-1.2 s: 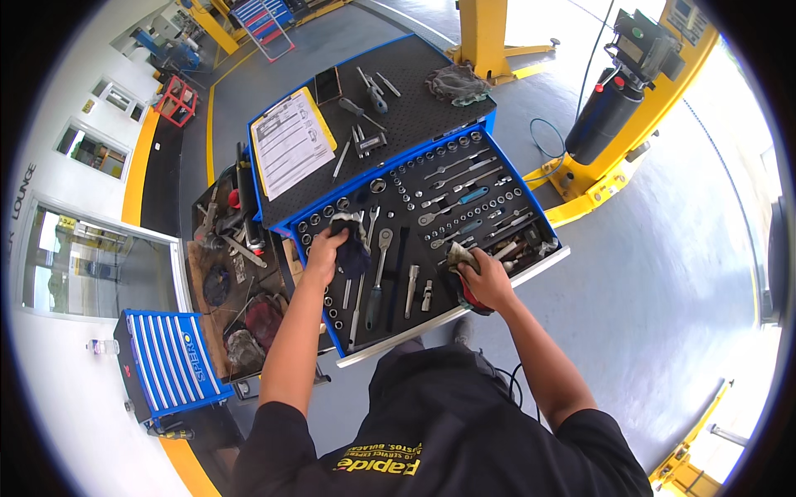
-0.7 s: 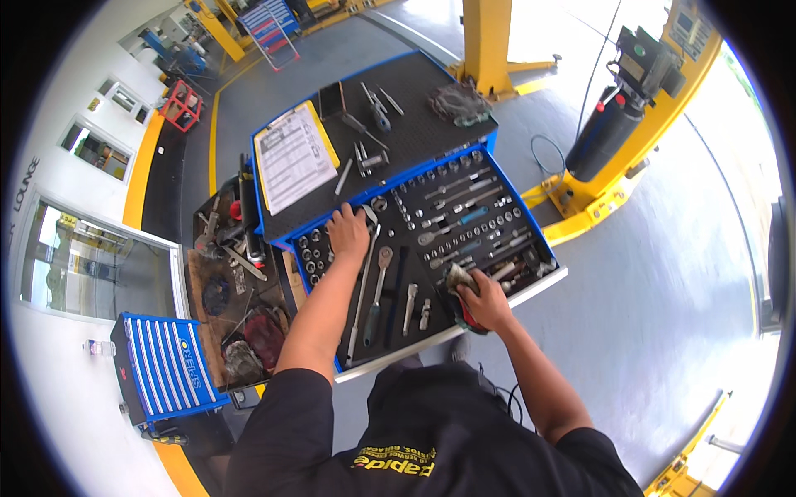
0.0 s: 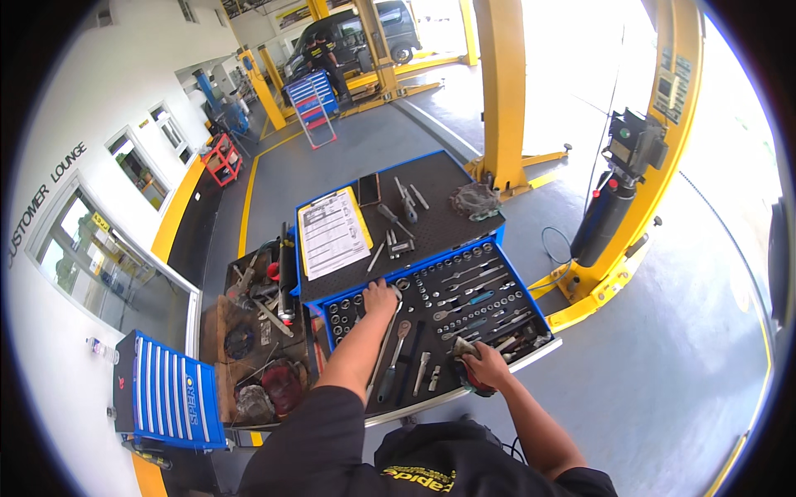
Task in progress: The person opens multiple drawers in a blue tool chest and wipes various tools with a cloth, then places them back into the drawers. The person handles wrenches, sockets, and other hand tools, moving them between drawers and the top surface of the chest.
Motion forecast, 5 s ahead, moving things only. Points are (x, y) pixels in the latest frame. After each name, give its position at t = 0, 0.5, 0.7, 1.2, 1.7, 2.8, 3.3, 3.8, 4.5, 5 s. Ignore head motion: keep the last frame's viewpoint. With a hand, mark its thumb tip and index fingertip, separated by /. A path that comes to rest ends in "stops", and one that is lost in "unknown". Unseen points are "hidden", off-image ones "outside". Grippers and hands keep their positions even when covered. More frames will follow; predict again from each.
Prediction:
navy and grey rag: (393, 296) (392, 298) (392, 299) (384, 308) (350, 329) (441, 360) (443, 357) (430, 341) (446, 353) (448, 360)
green, beige and red rag: (470, 367) (469, 368) (469, 368) (473, 364) (473, 366) (479, 330) (419, 356) (431, 340) (442, 363) (439, 372)
left hand: (389, 292)/(387, 293) (385, 303)/(384, 300) (383, 301)/(385, 297) (372, 307)/(381, 300) (329, 311)/(352, 303) (428, 363)/(433, 354) (428, 367)/(439, 342) (330, 375)/(349, 363) (306, 374)/(322, 368) (282, 325)/(283, 323)
right hand: (464, 356)/(472, 352) (464, 358)/(470, 353) (465, 358)/(470, 354) (469, 354)/(473, 351) (469, 353)/(474, 350) (493, 317)/(477, 311) (439, 355)/(436, 336) (440, 327)/(439, 322) (451, 349)/(455, 342) (447, 360)/(459, 351)

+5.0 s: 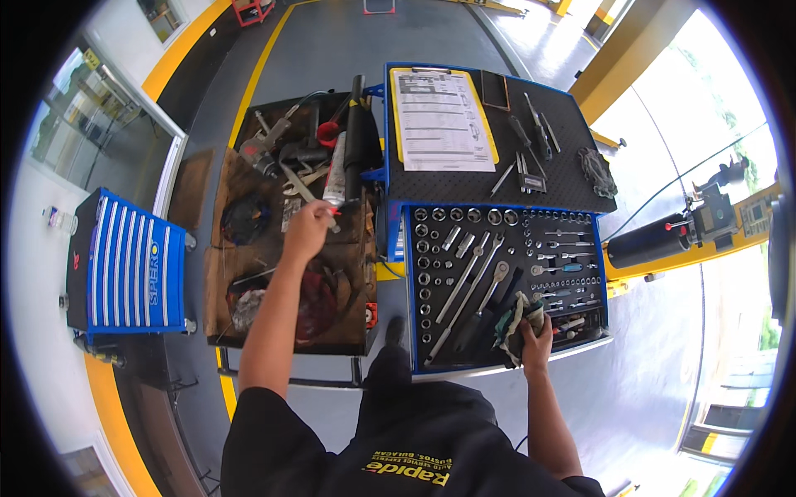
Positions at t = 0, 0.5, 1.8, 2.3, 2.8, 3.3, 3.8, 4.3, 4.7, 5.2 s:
navy and grey rag: (524, 321) (531, 330) (547, 298) (525, 320) (525, 318) (524, 317) (605, 347) (541, 367) (585, 314) (478, 286)
green, beige and red rag: (506, 327) (511, 331) (545, 276) (562, 303) (522, 365) (576, 391) (562, 387) (560, 372) (551, 347) (514, 338)
black rubber mallet: (303, 155) hidden (403, 371) (472, 386) (560, 356) (603, 380) (585, 409) (574, 368) (572, 358) (504, 320)
left hand: (327, 213)/(325, 208) (297, 162)/(298, 142) (307, 333)/(326, 315) (427, 346)/(418, 317) (561, 312)/(544, 321) (510, 312)/(516, 302) (588, 341)/(592, 313) (539, 321)/(548, 345) (573, 320)/(571, 271) (465, 263)/(504, 266)
right hand: (523, 320)/(531, 312) (534, 324)/(538, 319) (556, 292)/(563, 282) (571, 300)/(569, 287) (522, 361)/(525, 341) (595, 378)/(586, 378) (564, 382)/(567, 363) (556, 384)/(567, 366) (541, 363)/(558, 350) (506, 358)/(520, 338)

